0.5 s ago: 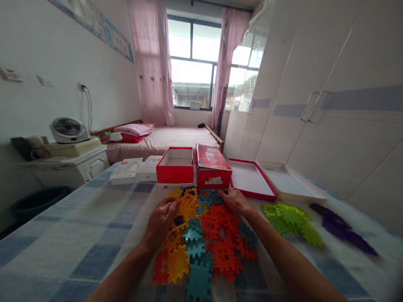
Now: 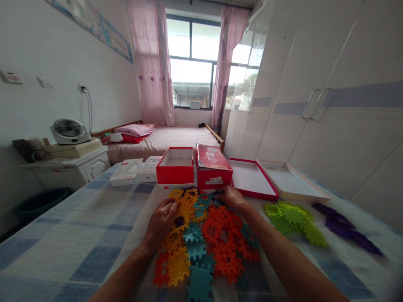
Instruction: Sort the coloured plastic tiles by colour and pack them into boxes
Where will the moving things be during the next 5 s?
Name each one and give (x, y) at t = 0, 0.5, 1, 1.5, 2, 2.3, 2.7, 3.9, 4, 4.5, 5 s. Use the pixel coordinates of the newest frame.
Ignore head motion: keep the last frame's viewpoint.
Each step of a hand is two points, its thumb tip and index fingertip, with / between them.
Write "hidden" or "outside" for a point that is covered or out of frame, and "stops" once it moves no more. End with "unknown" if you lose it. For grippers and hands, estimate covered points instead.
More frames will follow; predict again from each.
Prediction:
purple tiles (small bunch): (219, 195) (215, 199) (216, 201) (242, 195) (331, 214) hidden hidden hidden hidden hidden hidden
purple tile: hidden hidden hidden hidden hidden hidden hidden (186, 191) (188, 185) (293, 197) hidden
right hand: (220, 196)/(220, 196) (217, 201)/(218, 199) (216, 206)/(214, 203) (246, 187)/(243, 186) (341, 205)/(339, 209) (257, 191)/(250, 189) (191, 197)/(187, 191) (186, 195)/(192, 189) (188, 190)/(194, 187) (289, 203)/(297, 198) (333, 206)/(346, 210)

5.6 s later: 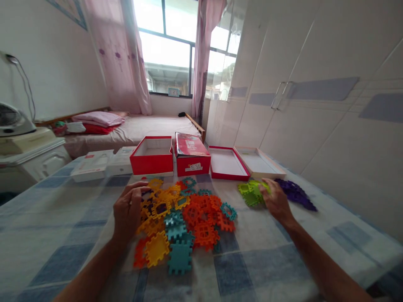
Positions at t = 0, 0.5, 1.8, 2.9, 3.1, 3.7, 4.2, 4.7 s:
purple gear-shaped tile: (147, 195) (144, 195) (143, 195) (133, 191) (127, 191) (130, 188) (135, 189) (158, 189)
purple tile: (161, 208) (161, 208) (161, 207) (152, 209) (152, 207) (150, 213) (153, 212) (159, 194)
left hand: (138, 191)/(150, 191) (136, 188)/(147, 191) (135, 188)/(145, 188) (129, 191)/(130, 183) (124, 190)/(125, 181) (124, 191)/(123, 180) (131, 191)/(130, 181) (150, 192)/(153, 184)
right hand: (259, 186)/(259, 181) (259, 184)/(263, 180) (163, 215)/(158, 200) (160, 208)/(156, 206) (158, 207)/(154, 206) (156, 212)/(154, 208) (159, 210)/(158, 205) (161, 186)/(163, 185)

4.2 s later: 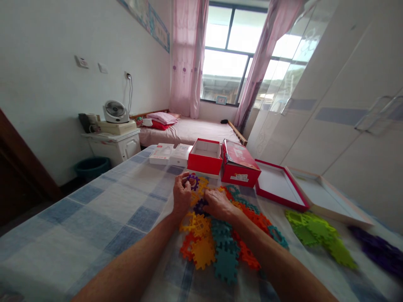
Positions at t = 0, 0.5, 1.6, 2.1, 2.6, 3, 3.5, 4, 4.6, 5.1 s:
purple gear-shaped tile: (191, 181) (210, 188) hidden hidden hidden hidden hidden hidden hidden hidden
purple tile: (201, 206) (210, 193) hidden hidden hidden hidden hidden hidden hidden hidden
bunch of orange tiles: (250, 249) (250, 249) (250, 249) (250, 249) (250, 249) (250, 249) (251, 248) (249, 244) (255, 227) (344, 230)
left hand: (188, 182)/(189, 174) (205, 188)/(207, 182) (194, 185)/(195, 180) (194, 184)/(196, 183) stops
right hand: (206, 207)/(206, 202) (213, 186)/(214, 185) (402, 245)/outside (254, 212)/(252, 206) (243, 217)/(244, 207) (254, 211)/(252, 207) (249, 254)/(243, 219) (250, 269)/(240, 224) (247, 233)/(241, 219) (330, 225)/(322, 225)

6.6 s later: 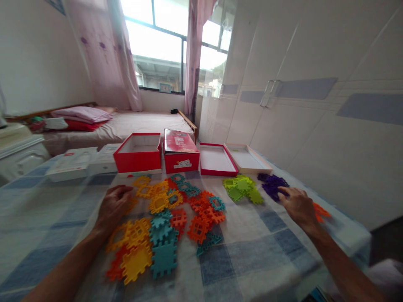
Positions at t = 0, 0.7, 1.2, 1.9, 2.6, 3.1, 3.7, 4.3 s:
teal ring tile: (216, 203) (215, 200) (212, 189) (136, 227) stops
bunch of orange tiles: (203, 210) (203, 210) (203, 210) (196, 209) (246, 191) (307, 206) (302, 213) (302, 213)
bunch of orange tiles: hidden hidden hidden hidden (198, 225) (198, 225) (198, 225) (197, 215)
right hand: (279, 193)/(277, 189) (209, 203)/(207, 193) (206, 187)/(202, 183) (198, 201)/(197, 197) (245, 182)/(244, 179) (308, 200)/(314, 198) (296, 198)/(298, 191) (198, 219)/(196, 211)

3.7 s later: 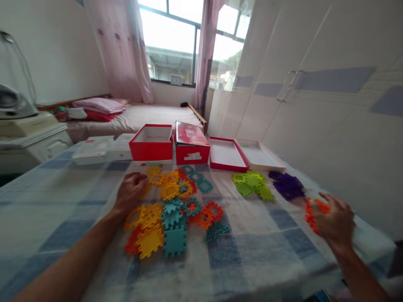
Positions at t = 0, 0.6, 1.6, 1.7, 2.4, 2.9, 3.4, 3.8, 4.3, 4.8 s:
bunch of orange tiles: (207, 216) (206, 205) (187, 209) (189, 206) (186, 210) (227, 196) (310, 213) (307, 215) hidden hidden
left hand: (144, 180)/(147, 178) (143, 180)/(147, 177) (143, 180)/(147, 178) (143, 180)/(147, 178) (144, 180)/(148, 178) (144, 181)/(146, 179) (145, 179)/(146, 180) (144, 180)/(147, 179) (153, 180)/(159, 179) (154, 181)/(160, 180)
right hand: (312, 198)/(314, 191) (207, 209)/(205, 201) (189, 209)/(186, 194) (193, 206)/(190, 198) (189, 214)/(188, 208) (227, 194)/(226, 185) (310, 209)/(311, 200) (306, 203)/(307, 197) (194, 190)/(191, 183) (190, 192)/(185, 191)

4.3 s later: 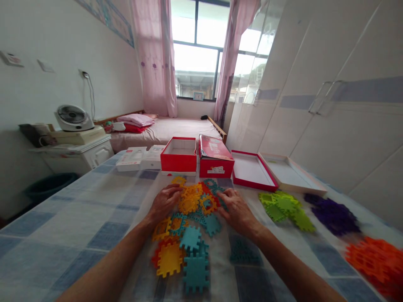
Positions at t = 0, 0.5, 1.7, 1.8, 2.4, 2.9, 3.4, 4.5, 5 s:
yellow square frame tile: (208, 204) (208, 210) (211, 231) stops
orange tiles (small bunch): (210, 195) (210, 195) (203, 184) (201, 190) (199, 200) (199, 201) (208, 199) hidden outside
small teal tile: hidden hidden (204, 184) (205, 190) (215, 193) hidden hidden hidden hidden
right hand: (219, 208)/(216, 199) (215, 209)/(210, 207) (204, 192)/(200, 182) (203, 197)/(196, 182) (213, 199)/(206, 189) (198, 205)/(204, 197) (211, 195)/(207, 192) unknown

